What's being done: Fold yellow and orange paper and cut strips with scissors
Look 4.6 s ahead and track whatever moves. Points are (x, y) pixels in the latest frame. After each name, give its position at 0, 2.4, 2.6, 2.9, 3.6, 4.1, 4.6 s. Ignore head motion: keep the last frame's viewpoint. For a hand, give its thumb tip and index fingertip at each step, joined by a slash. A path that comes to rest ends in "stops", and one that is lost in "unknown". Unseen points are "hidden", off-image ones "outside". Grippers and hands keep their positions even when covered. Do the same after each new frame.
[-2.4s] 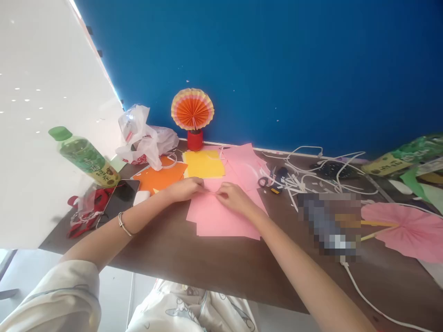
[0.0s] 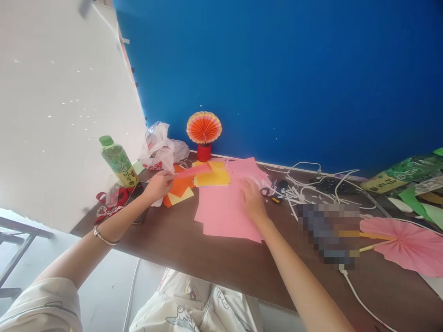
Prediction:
pleated pink paper strip: (192, 172) (182, 173) stops
orange paper sheet: (179, 184) (179, 184) (179, 184) (180, 179) (182, 170) (210, 174) (233, 187)
right hand: (243, 192)/(236, 182) (220, 219)/(214, 214) (220, 222)/(212, 216) (218, 222)/(211, 217) (218, 223)/(211, 220) (226, 213)/(220, 199) (251, 200)/(243, 195)

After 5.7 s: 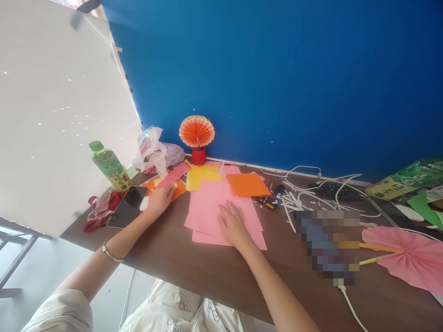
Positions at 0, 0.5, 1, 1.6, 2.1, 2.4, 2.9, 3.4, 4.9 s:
pale yellow paper rectangle: (163, 185) (215, 203) (217, 195) (210, 190) stops
left hand: (173, 188)/(174, 191) (210, 193)/(218, 194) (209, 207)/(209, 203) (204, 209)/(204, 208) (199, 204)/(200, 208) (199, 203)/(200, 207) (198, 202)/(196, 205) (198, 199)/(196, 202) (198, 199)/(198, 200)
right hand: (220, 216)/(218, 207) (229, 212)/(223, 202) (226, 214)/(222, 203) (228, 212)/(223, 214) (225, 212)/(226, 214) (225, 210)/(226, 214) (226, 209)/(227, 213) (228, 207)/(230, 213) (228, 208)/(232, 215)

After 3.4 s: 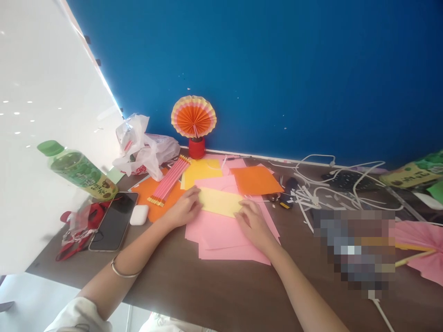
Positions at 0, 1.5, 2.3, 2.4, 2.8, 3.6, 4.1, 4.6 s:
left hand: (201, 205)/(198, 209) (201, 205)/(201, 206) (216, 228)/(219, 212) (218, 229)/(220, 212) (220, 228)/(224, 212) (218, 232)/(223, 213) (217, 230)/(213, 206) (200, 212)/(193, 193)
right hand: (237, 213)/(239, 219) (237, 214)/(242, 221) (238, 214)/(241, 221) (238, 214)/(241, 220) (234, 221)/(224, 210) (224, 229)/(230, 212) (232, 228)/(236, 212) (234, 225)/(236, 212)

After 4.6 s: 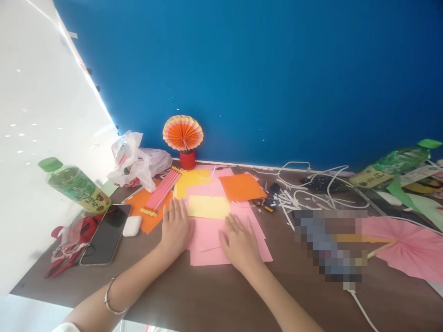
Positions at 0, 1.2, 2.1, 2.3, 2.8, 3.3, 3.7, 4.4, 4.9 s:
pale yellow paper rectangle: (208, 207) (212, 218) (215, 223) (213, 220) (197, 201) (208, 215) (214, 234) (209, 241) (203, 230)
left hand: (191, 219)/(184, 201) (205, 228)/(209, 229) (201, 225)/(209, 227) (193, 219)/(202, 219) (180, 202)/(185, 201) (205, 229)/(214, 226) (206, 228)/(214, 217) (201, 218)/(201, 219) (195, 208)/(194, 210)
right hand: (223, 230)/(225, 217) (220, 231)/(215, 234) (223, 235)/(222, 243) (226, 233)/(226, 242) (236, 228)/(235, 238) (217, 223)/(216, 227) (225, 224)/(217, 222) (225, 231)/(223, 240) (232, 233)/(233, 242)

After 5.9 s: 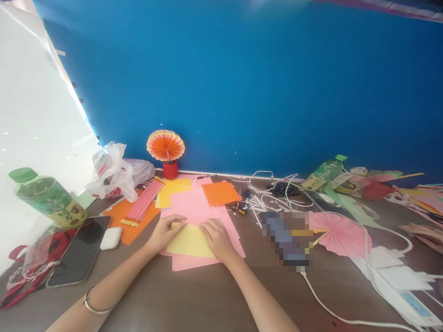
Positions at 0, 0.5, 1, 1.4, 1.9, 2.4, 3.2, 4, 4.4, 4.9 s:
pale yellow paper rectangle: (190, 242) (193, 243) (191, 247) (192, 242) (203, 224) (195, 229) stops
left hand: (184, 223)/(185, 222) (188, 227)/(193, 224) (190, 230)/(188, 234) (182, 231)/(185, 234) (175, 216)/(181, 214) (178, 211)/(179, 219) (179, 212)/(179, 213) (180, 214)/(181, 215) (179, 214)/(180, 212) (175, 215)/(178, 212)
right hand: (203, 227)/(199, 232) (201, 228)/(194, 230) (202, 230)/(195, 234) (205, 227)/(198, 231) (216, 218)/(211, 217) (213, 217)/(211, 216) (209, 220)/(209, 216) (210, 219)/(211, 218) (211, 220)/(211, 217) (214, 216)/(211, 217)

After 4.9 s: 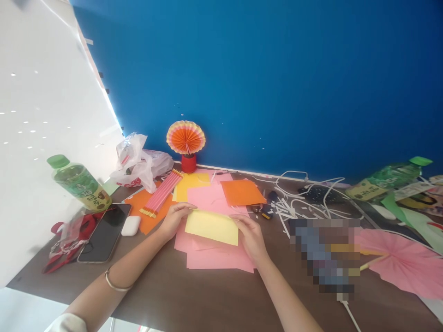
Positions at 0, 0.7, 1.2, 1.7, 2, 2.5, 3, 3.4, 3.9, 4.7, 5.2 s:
pale yellow paper rectangle: (212, 227) (212, 225) (211, 233) (213, 240) (209, 242) (208, 244) (208, 245) (210, 236) (210, 225) (212, 233) (233, 218)
left hand: (192, 211)/(194, 209) (199, 212)/(198, 211) (204, 218)/(205, 221) (205, 221)/(208, 223) (208, 226)/(206, 230) (205, 229)/(208, 232) (205, 229)/(208, 232) (201, 221)/(203, 224) (199, 214)/(200, 218) (201, 221)/(204, 225) (195, 216)/(199, 217)
right hand: (235, 219)/(230, 219) (229, 221)/(228, 218) (225, 225)/(223, 221) (220, 228)/(219, 232) (218, 230)/(215, 233) (218, 231)/(216, 237) (221, 233)/(222, 243) (231, 230)/(230, 238) (242, 219)/(238, 218) (229, 221)/(227, 221) (253, 214)/(252, 210)

